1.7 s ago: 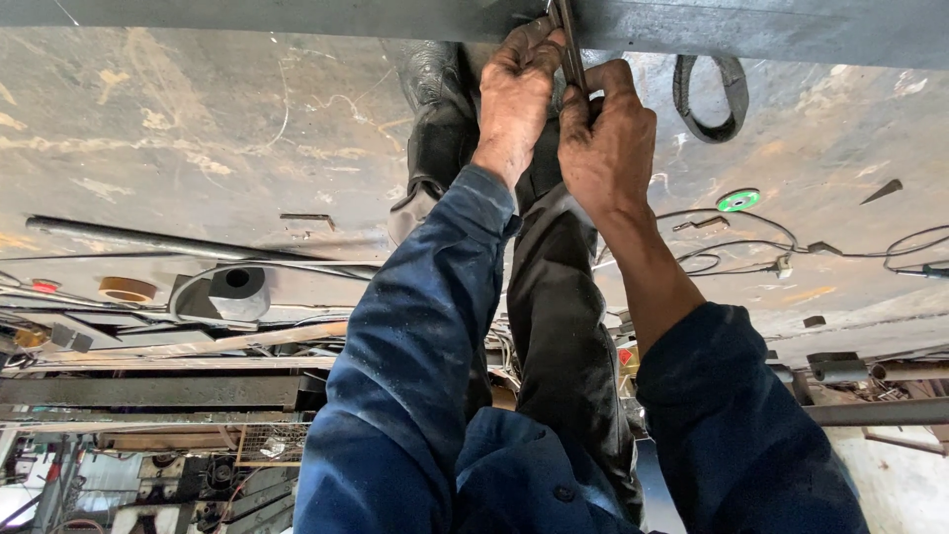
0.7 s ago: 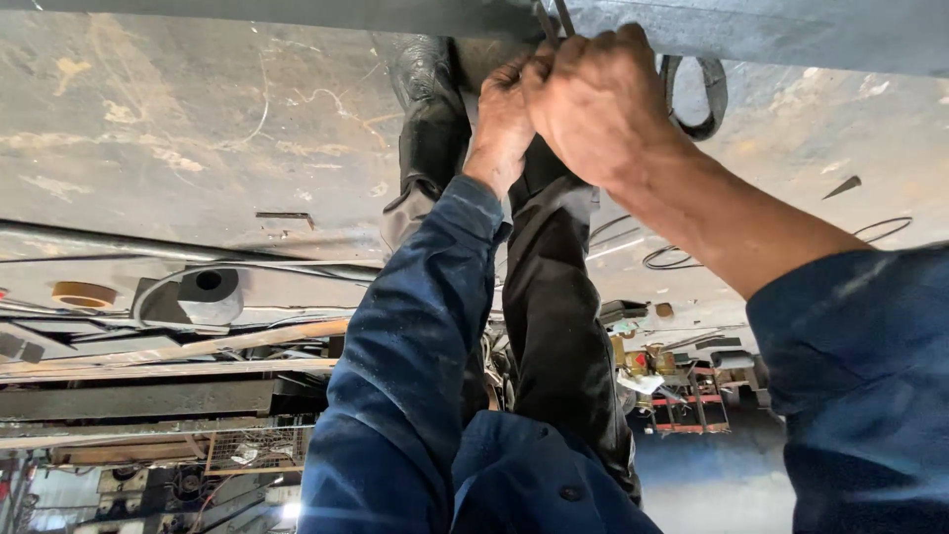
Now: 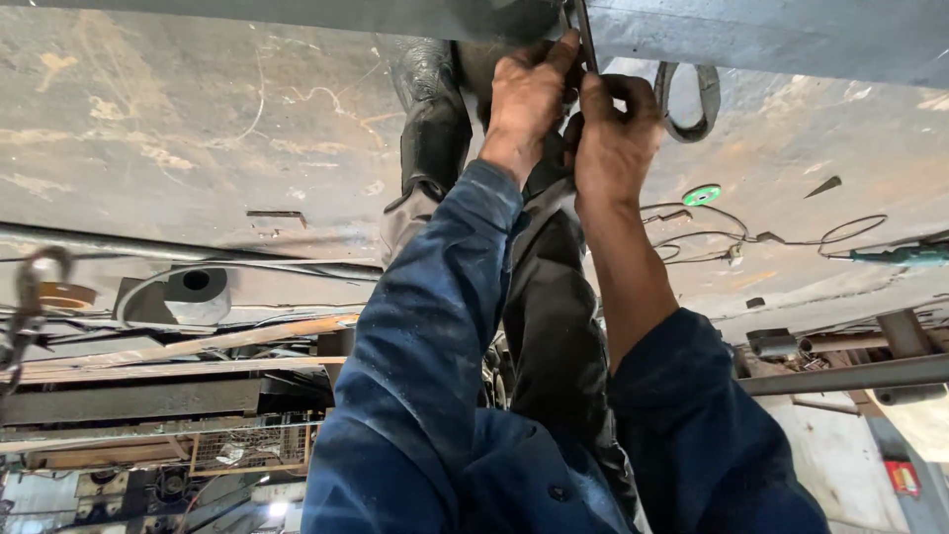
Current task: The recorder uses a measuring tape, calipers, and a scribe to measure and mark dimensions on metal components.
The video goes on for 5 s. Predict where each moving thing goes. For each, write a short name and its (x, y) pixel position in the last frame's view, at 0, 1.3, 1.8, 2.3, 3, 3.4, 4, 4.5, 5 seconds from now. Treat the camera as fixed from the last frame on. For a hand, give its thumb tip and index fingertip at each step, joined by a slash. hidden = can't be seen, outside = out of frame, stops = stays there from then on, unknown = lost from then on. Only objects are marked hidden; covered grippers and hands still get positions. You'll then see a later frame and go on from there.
metal divider calipers: (584, 37) outside hidden hidden hidden hidden outside outside outside
left hand: (575, 37)/(578, 49) outside outside outside outside outside outside outside outside
right hand: (593, 81)/(594, 90) outside outside outside outside outside outside outside/(751, 9) outside

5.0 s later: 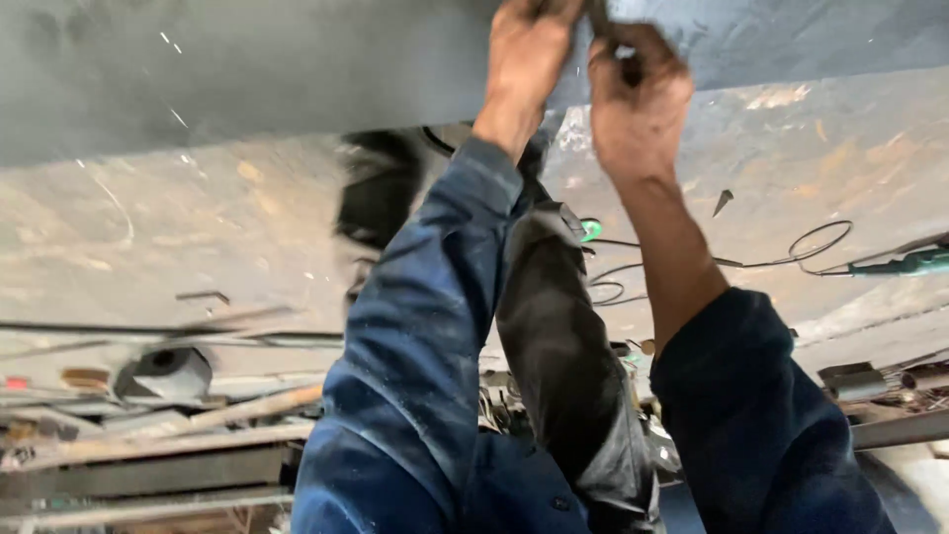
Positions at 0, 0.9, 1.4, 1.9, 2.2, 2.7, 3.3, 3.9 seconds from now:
metal divider calipers: (599, 21) hidden hidden hidden outside outside (603, 53) (599, 110)
left hand: outside outside outside outside outside outside (507, 56)/(524, 57) (578, 99)/(579, 96)
right hand: (599, 53)/(598, 51) (638, 1)/outside outside outside outside (630, 27)/outside outside (616, 139)/(618, 131)

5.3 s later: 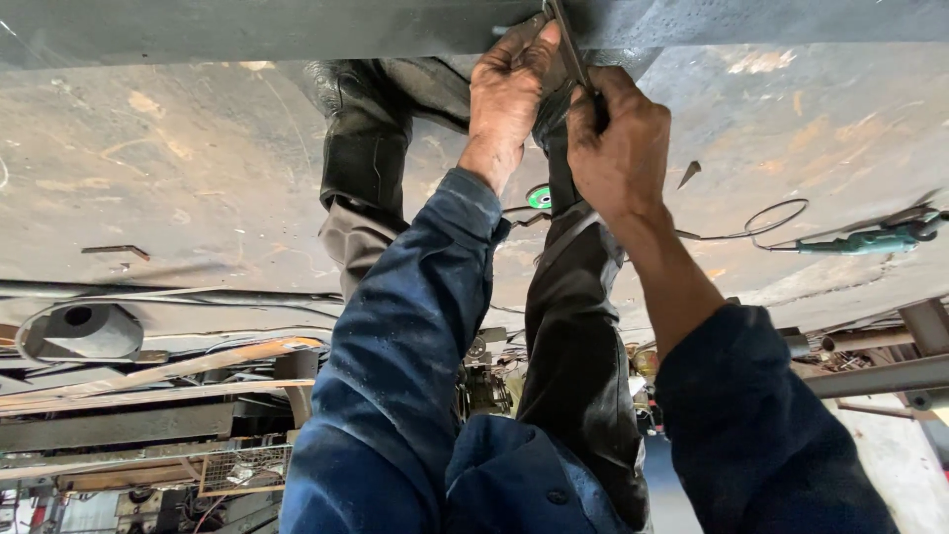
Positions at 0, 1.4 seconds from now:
metal divider calipers: (572, 52) (572, 30)
left hand: (552, 40)/(558, 26) (567, 34)/(571, 55)
right hand: (584, 90)/(582, 79) (578, 123)/(594, 58)

